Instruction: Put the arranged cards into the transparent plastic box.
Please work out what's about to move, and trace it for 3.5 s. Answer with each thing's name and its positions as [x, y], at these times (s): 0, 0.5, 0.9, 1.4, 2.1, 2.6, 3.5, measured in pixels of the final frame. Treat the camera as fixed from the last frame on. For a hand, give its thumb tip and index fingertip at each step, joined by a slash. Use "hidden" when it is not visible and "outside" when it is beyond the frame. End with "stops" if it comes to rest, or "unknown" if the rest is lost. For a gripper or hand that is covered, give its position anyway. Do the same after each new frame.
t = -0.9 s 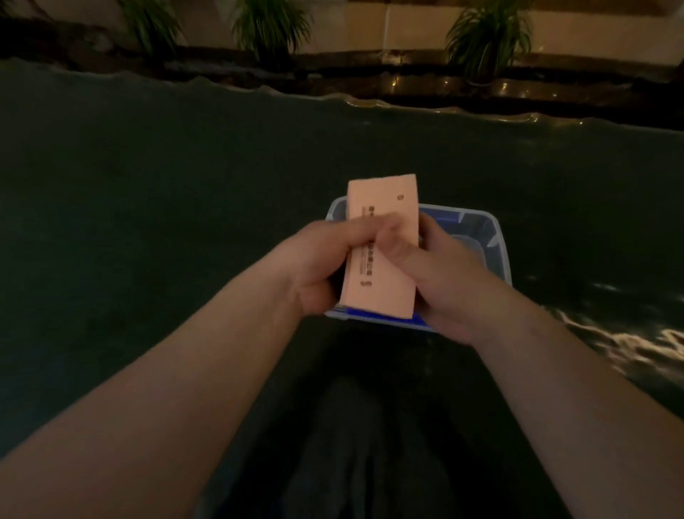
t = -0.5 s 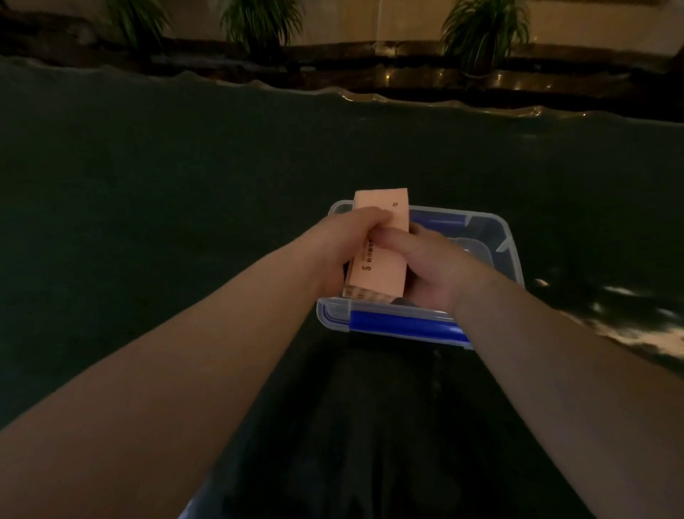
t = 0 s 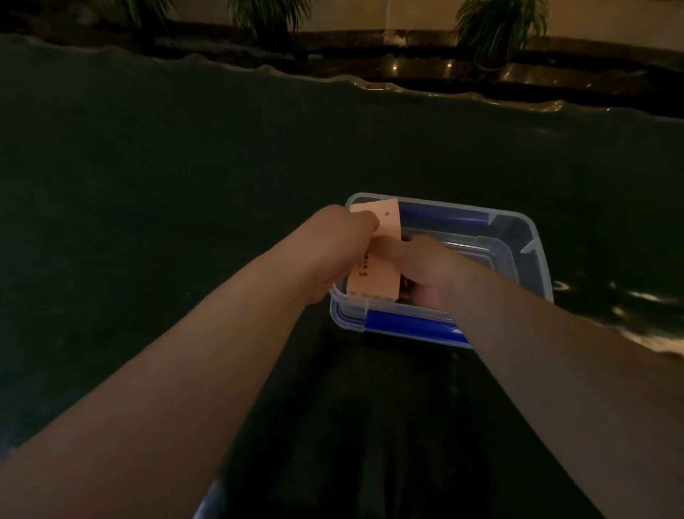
stack of pink cards: [374, 249] [373, 250] [370, 248] [369, 248] [366, 245] [426, 235] [414, 266]
left hand: [369, 225]/[362, 225] [344, 257]/[343, 233] [344, 257]/[339, 231] [342, 256]/[337, 228] [340, 256]/[336, 229] [353, 252]/[337, 228] [350, 254]/[334, 226]
right hand: [361, 243]/[374, 241] [365, 238]/[372, 240] [365, 231]/[370, 234] [365, 235]/[374, 228] [365, 234]/[377, 227] [422, 233]/[425, 216] [423, 254]/[423, 257]

